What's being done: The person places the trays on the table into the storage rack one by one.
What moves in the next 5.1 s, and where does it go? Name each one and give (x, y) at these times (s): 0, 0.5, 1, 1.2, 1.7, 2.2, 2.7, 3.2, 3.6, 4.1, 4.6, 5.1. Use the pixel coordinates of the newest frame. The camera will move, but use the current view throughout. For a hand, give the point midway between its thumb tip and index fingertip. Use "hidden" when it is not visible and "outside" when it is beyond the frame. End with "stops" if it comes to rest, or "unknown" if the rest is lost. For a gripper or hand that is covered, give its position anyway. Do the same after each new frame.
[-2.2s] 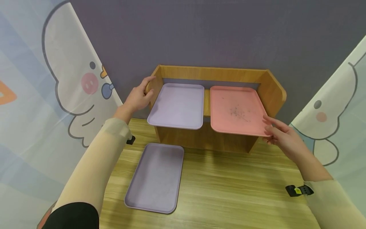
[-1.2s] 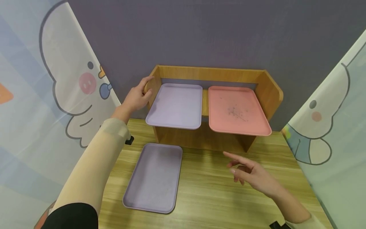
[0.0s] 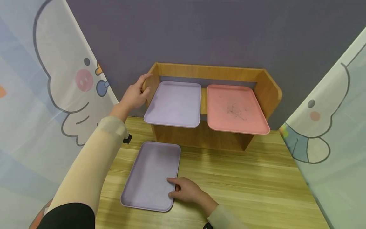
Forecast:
darker purple tray: (153, 176) (153, 176) (158, 176) (159, 175) (164, 175) (182, 172) (200, 166) (206, 162) (205, 157) (203, 149) (203, 145) (203, 143)
right hand: (166, 192) (168, 192) (171, 188) (171, 188) (180, 185) (199, 185) (216, 179) (220, 175) (219, 170) (217, 160) (217, 156) (217, 155)

